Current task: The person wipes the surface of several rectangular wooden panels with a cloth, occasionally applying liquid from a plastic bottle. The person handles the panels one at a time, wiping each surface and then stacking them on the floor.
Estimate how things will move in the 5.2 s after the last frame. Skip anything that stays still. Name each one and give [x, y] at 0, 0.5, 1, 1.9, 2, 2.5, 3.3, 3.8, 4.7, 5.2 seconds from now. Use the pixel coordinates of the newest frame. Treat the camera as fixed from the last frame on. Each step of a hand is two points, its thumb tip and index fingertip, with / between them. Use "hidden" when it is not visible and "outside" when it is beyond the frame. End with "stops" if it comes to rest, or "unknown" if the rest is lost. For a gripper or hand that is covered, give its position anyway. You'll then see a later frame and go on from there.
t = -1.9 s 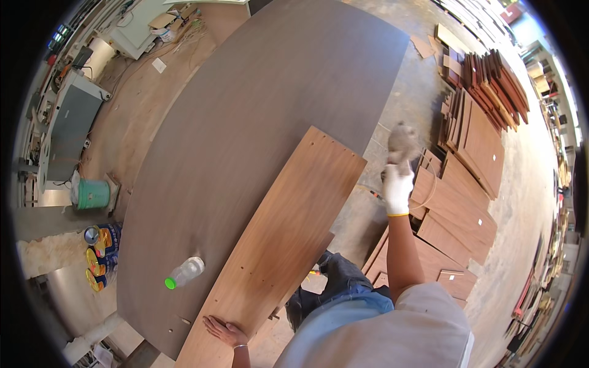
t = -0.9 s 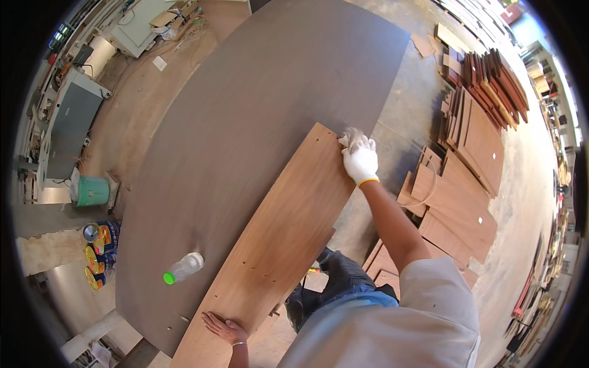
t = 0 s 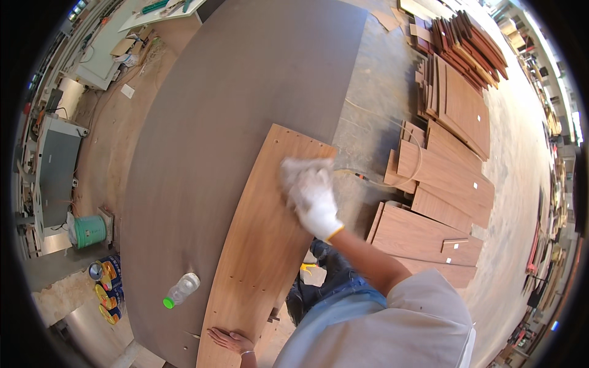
grey wiping cloth: [302, 175] [318, 143] [251, 138] [202, 315] [198, 331] outside outside outside [197, 367] outside
long wooden panel: [253, 267] [253, 267] [253, 267] [253, 267] [253, 267] [253, 267] [253, 267] [253, 267] [243, 333] [248, 323]
left hand: [231, 331]/[211, 327] [232, 330]/[213, 326] [239, 325]/[219, 321] [232, 358]/[218, 358] outside outside outside outside outside outside
right hand: [298, 203]/[298, 187] [315, 173]/[315, 156] [272, 174]/[261, 156] [215, 316]/[199, 315] [213, 330]/[195, 332] outside/[195, 366] outside outside [203, 367]/[192, 363] outside

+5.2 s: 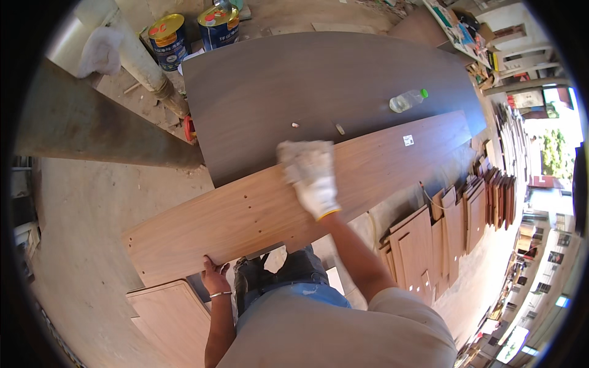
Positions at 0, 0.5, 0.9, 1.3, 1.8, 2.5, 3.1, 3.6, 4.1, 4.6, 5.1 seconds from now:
grey wiping cloth: [305, 159] [272, 165] [404, 128] [324, 144] [182, 199] [163, 284] [356, 210] [282, 219] [329, 205] [339, 198] [364, 192]
long wooden panel: [331, 184] [330, 173] [336, 172] [320, 180] [309, 172] [304, 161] [328, 167] stops
left hand: [203, 256]/[208, 255] [188, 253]/[194, 248] [186, 253]/[190, 248] [193, 255]/[198, 251] [217, 245]/[225, 244] [195, 268]/[190, 259] [157, 284]/[155, 279] [250, 192]/[254, 183] [295, 193]/[300, 172] [291, 198]/[301, 177] [295, 187]/[289, 142]
right hand: [300, 175]/[302, 159] [273, 179]/[274, 159] [389, 136]/[395, 126] [314, 167]/[316, 144] [194, 216]/[183, 195] [182, 289]/[169, 291] [368, 220]/[364, 216] [287, 237]/[286, 227] [330, 225]/[333, 206] [328, 215]/[330, 201] [338, 217]/[341, 205]

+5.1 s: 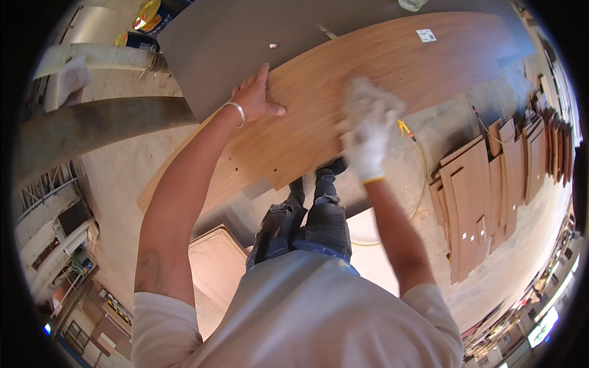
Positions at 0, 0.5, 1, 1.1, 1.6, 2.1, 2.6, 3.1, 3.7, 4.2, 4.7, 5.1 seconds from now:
grey wiping cloth: [370, 105] [334, 113] [220, 198] [249, 172] [349, 111] [459, 66] [471, 59] [400, 91] [409, 92] [452, 73] [492, 59] [513, 74]
left hand: [281, 112]/[266, 66] [287, 111]/[272, 70] [285, 111]/[271, 70] [283, 112]/[269, 71] [268, 118]/[256, 78] [246, 128]/[231, 86] [330, 152]/[302, 139] [340, 158]/[318, 137] [338, 163]/[319, 139] [327, 166]/[310, 141] [307, 177]/[288, 154] [354, 43]/[346, 27]
right hand: [340, 140]/[340, 124] [323, 141]/[315, 123] [231, 215]/[220, 202] [259, 195]/[249, 181] [328, 140]/[330, 121] [449, 83]/[452, 65] [463, 75]/[468, 58] [390, 117]/[388, 95] [403, 116]/[401, 97] [450, 92]/[448, 72] [491, 73]/[492, 57] [518, 81]/[515, 78]

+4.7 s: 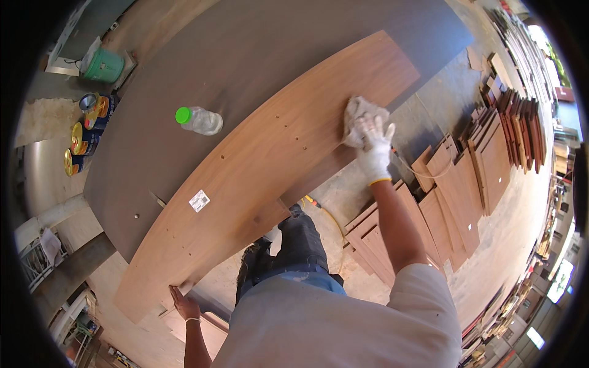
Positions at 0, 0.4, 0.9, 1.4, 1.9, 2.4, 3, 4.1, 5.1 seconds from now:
grey wiping cloth: [364, 120] [405, 126] [293, 126] [294, 121] [279, 118] [357, 92] [414, 80] [304, 163] [213, 248]
clear plastic bottle with green cap: [201, 121] [201, 121] [207, 111] [236, 85] [227, 107] [186, 124] [193, 118] stops
left hand: [186, 296]/[172, 283] [176, 202]/[166, 190] [215, 120]/[199, 108] [226, 103]/[235, 94] [213, 125]/[216, 104] [189, 141]/[179, 132] [188, 189]/[180, 181] [189, 198]/[180, 186] [155, 285]/[143, 280]
right hand: [363, 141]/[361, 119] [413, 136]/[412, 129] [320, 126]/[309, 116] [314, 121]/[300, 112] [309, 117]/[287, 109] [368, 158]/[365, 153] [398, 95]/[412, 90] [302, 189]/[295, 170] [213, 262]/[205, 253]

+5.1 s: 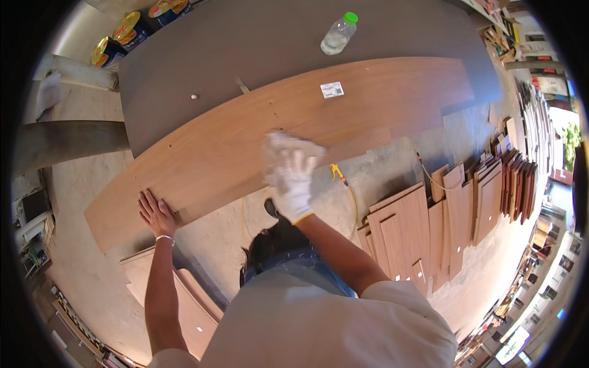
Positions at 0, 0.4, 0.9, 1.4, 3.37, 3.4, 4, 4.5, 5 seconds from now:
grey wiping cloth: [292, 156] [364, 126] [200, 206] [239, 168] [326, 208] [329, 211] [345, 224] [328, 209] [333, 214]
long wooden panel: [276, 129] [276, 129] [276, 129] [276, 129] [276, 129] [276, 129] [281, 104] [286, 113] [270, 106]
left hand: [160, 201]/[145, 190] [161, 202]/[146, 191] [170, 202]/[151, 189] [183, 218]/[163, 197] [229, 192]/[228, 169] [233, 189]/[232, 166] [250, 118]/[244, 85] [252, 110]/[250, 98] [218, 136]/[209, 122]
right hand: [279, 176]/[280, 158] [349, 147]/[365, 125] [213, 221]/[203, 210] [241, 193]/[233, 171] [337, 208]/[333, 211] [339, 213]/[335, 217] [347, 230]/[343, 233] [331, 222]/[327, 223] [337, 222]/[333, 222]

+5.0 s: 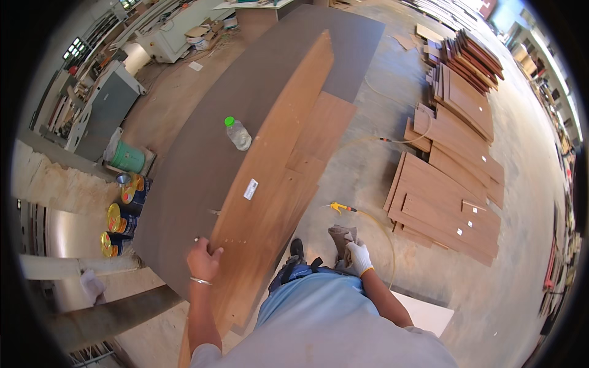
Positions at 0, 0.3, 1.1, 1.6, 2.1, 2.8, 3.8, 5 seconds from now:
grey wiping cloth: [342, 241] [355, 238] [361, 225] [329, 191] [271, 243] [356, 106] [334, 67] [356, 74]
long wooden panel: [250, 207] [270, 217] [268, 217] [292, 206] stops
left hand: [220, 252]/[209, 248] [271, 270]/[264, 258] [262, 267]/[260, 250] [265, 269]/[262, 251] [274, 272]/[262, 260] [253, 264]/[236, 258] [228, 269]/[226, 277] [227, 268]/[227, 284]
right hand: [350, 244]/[348, 246] [360, 241]/[359, 243] [370, 225]/[369, 226] [324, 200]/[322, 202] [287, 257]/[276, 252] [348, 123]/[351, 110] [337, 73]/[335, 68] [358, 82]/[356, 74]

